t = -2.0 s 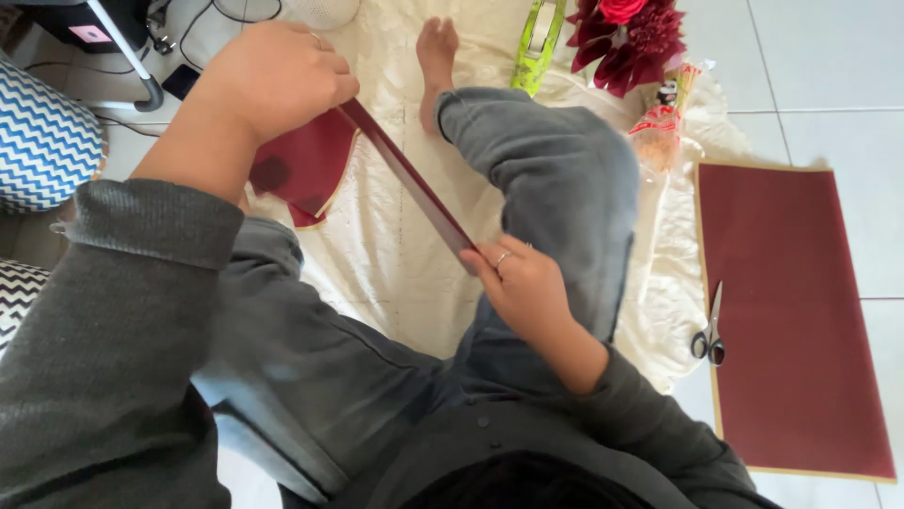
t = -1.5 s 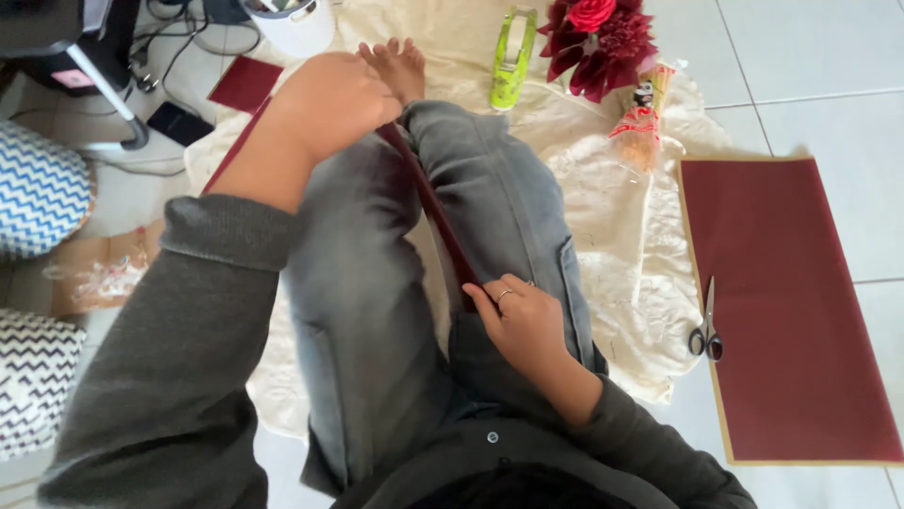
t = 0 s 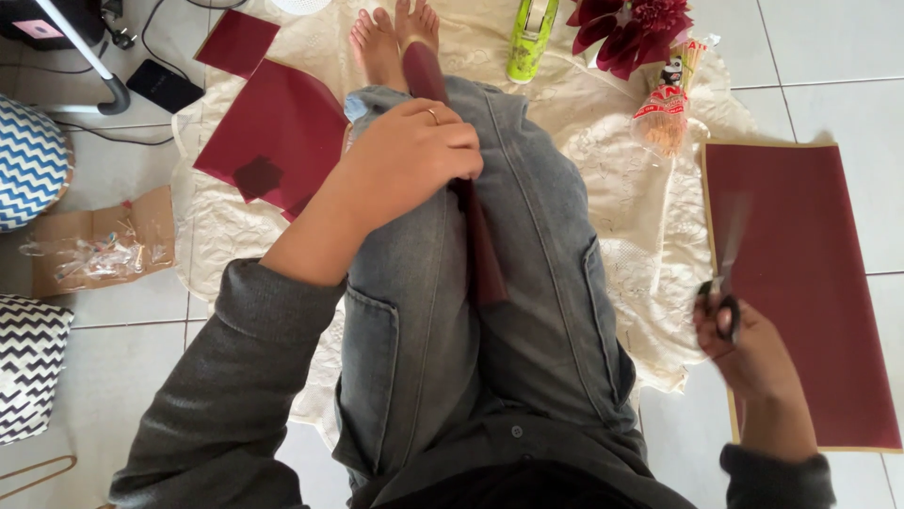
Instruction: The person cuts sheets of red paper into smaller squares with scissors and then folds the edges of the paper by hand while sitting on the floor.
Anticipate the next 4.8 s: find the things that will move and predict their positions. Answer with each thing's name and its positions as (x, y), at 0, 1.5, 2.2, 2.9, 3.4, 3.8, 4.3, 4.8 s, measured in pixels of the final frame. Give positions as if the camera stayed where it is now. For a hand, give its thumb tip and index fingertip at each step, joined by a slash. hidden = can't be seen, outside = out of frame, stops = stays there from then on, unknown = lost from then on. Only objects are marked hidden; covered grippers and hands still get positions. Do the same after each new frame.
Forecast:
black-handled scissors: (723, 287) (563, 364) (557, 328) (544, 270) (529, 236) (509, 207) (485, 169) (459, 99)
dark red paper piece: (463, 191) (465, 169) (465, 165) (463, 155) (463, 157) (459, 157) (462, 156) (473, 163)
left hand: (456, 161)/(464, 176) (519, 277)/(495, 305) (517, 274)/(497, 305) (503, 276)/(496, 298) (503, 276)/(496, 299) (500, 279)/(496, 302) (504, 280)/(495, 306) (509, 281)/(500, 308)
right hand: (707, 318)/(700, 305) (563, 399)/(578, 428) (553, 353)/(576, 387) (535, 287)/(548, 314) (517, 249)/(533, 280) (494, 222)/(516, 252) (474, 185)/(500, 217) (452, 91)/(484, 135)

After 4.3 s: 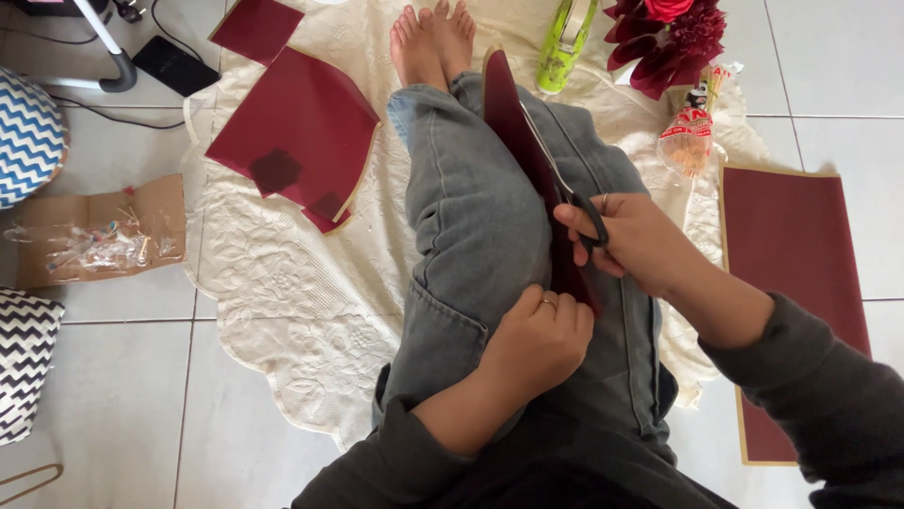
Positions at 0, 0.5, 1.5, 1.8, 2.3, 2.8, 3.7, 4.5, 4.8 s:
black-handled scissors: (566, 192) (549, 120) (724, 327) (818, 399) hidden hidden hidden hidden hidden
dark red paper piece: (541, 177) (548, 185) (539, 243) (588, 316) (524, 207) (501, 107) (485, 117) stops
dark red paper strip with gold edge: hidden hidden hidden hidden hidden (382, 166) (348, 191) stops
left hand: (580, 307)/(565, 332) (583, 308)/(568, 333) (529, 138)/(481, 176) (664, 225)/(583, 203) (489, 96)/(471, 99) (364, 99)/(351, 98) (471, 190)/(474, 174) (513, 124)/(507, 97) (516, 125)/(509, 98)
right hand: (554, 208)/(573, 242) (535, 110)/(558, 156) (726, 339)/(734, 347) (779, 251)/(784, 168) (524, 128)/(514, 112) (529, 67)/(526, 62) (510, 139)/(508, 133) (518, 124)/(529, 115) (519, 128)/(528, 117)

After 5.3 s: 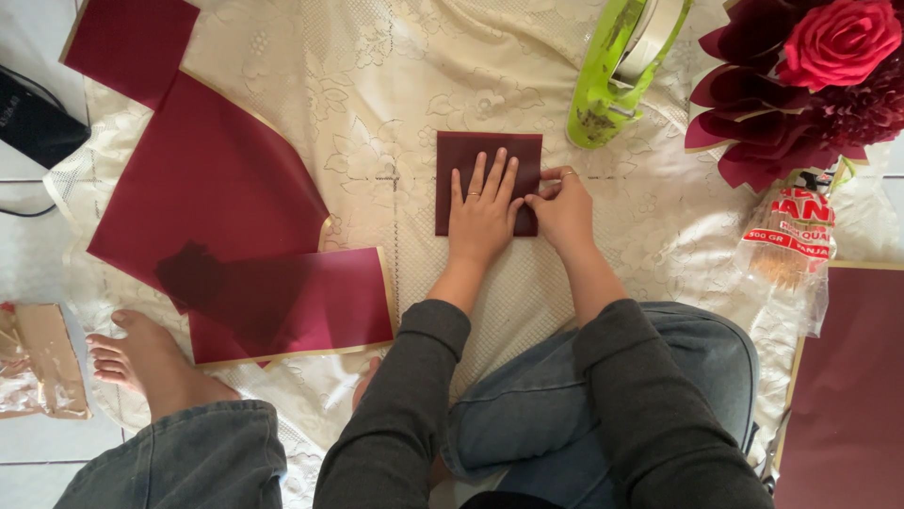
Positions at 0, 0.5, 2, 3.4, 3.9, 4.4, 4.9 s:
dark red paper piece: (487, 182) (489, 183) (485, 181) (494, 177) (490, 178) (488, 169) (473, 168)
left hand: (524, 198)/(517, 159) (524, 198)/(517, 159) (510, 198)/(514, 157) (461, 234)/(457, 152) (454, 228)/(454, 152) (453, 225)/(461, 208) (464, 215)/(466, 211)
right hand: (529, 199)/(542, 179) (530, 200)/(543, 180) (502, 180)/(507, 147) (457, 228)/(483, 155) (507, 231)/(554, 148) (705, 257)/(744, 224) (703, 452)/(690, 440)

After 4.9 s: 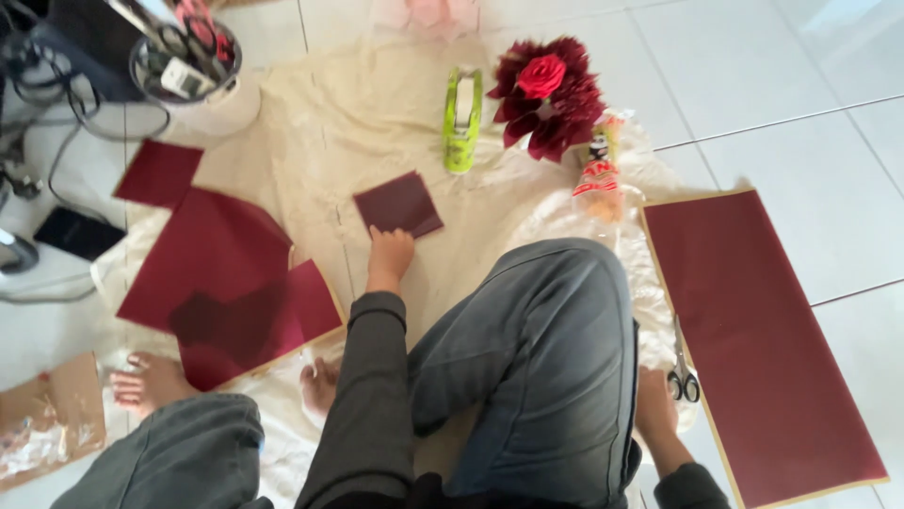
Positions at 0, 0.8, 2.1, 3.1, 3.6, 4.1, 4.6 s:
black-handled scissors: (681, 368) (678, 370) outside outside outside outside outside
dark red paper piece: (398, 208) (362, 257) (460, 406) (442, 438) (441, 406) (437, 400) (434, 403)
left hand: (401, 243)/(402, 241) (283, 206)/(301, 210) (424, 360)/(441, 382) (415, 425)/(443, 412) (474, 478)/outside (471, 466)/(465, 502) (466, 469)/(464, 502)
right hand: (639, 372)/(634, 375) (668, 387)/(685, 395) outside outside outside outside outside

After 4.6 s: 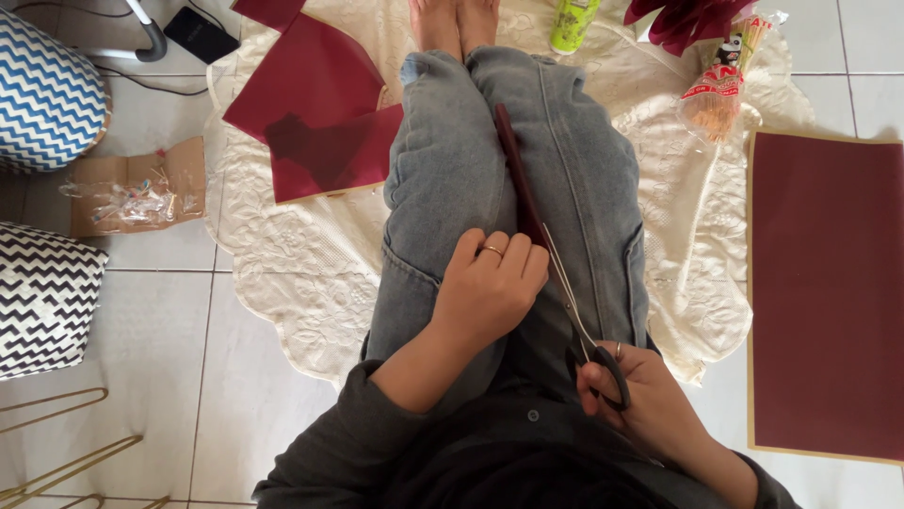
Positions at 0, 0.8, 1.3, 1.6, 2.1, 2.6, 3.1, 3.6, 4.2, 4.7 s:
black-handled scissors: (582, 336) (577, 278) (574, 256) (572, 242) (566, 226) (559, 211) (605, 123) (861, 151) (740, 221) hidden
dark red paper piece: (518, 181) (522, 186) (522, 187) (521, 190) (522, 192) (520, 191) (521, 183) (743, 95) (720, 207) hidden
left hand: (535, 242)/(522, 276) (532, 246)/(524, 268) (532, 248)/(524, 269) (532, 248)/(523, 269) (531, 248)/(525, 269) (535, 245)/(528, 268) (514, 248)/(516, 282) (421, 202)/(384, 172) (306, 174)/(299, 157) (348, 197)/(342, 173)
right hand: (579, 365)/(589, 392) (570, 300)/(580, 332) (570, 280)/(585, 309) (568, 269)/(586, 296) (561, 250)/(585, 276) (546, 230)/(575, 258) (570, 180)/(585, 174) (804, 141)/(845, 143) (715, 239)/(724, 242) (758, 271)/(764, 278)

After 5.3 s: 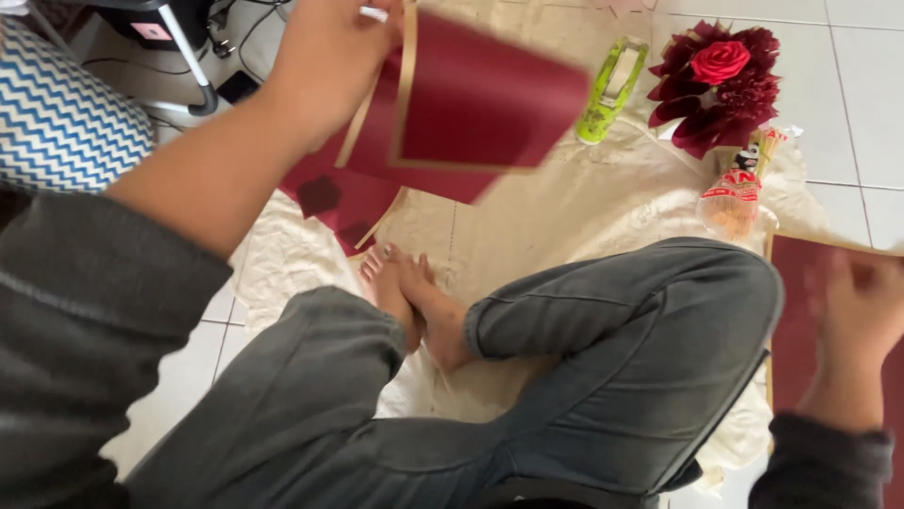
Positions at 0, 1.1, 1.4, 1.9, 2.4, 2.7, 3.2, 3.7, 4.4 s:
dark red paper strip with gold edge: (466, 106) (509, 136) (507, 140) (507, 140) (507, 138) (508, 138) (509, 138) (508, 138) (510, 130)
left hand: (401, 20)/(404, 27) (466, 167)/(459, 171) (527, 169)/(520, 150) stops
right hand: (837, 249)/(827, 268) (538, 172)/(539, 162) (534, 169)/(542, 157) (538, 167)/(543, 156) (537, 167)/(543, 157) (538, 167)/(543, 157) (538, 167)/(544, 158) (538, 167)/(544, 157) (519, 160)/(521, 161)

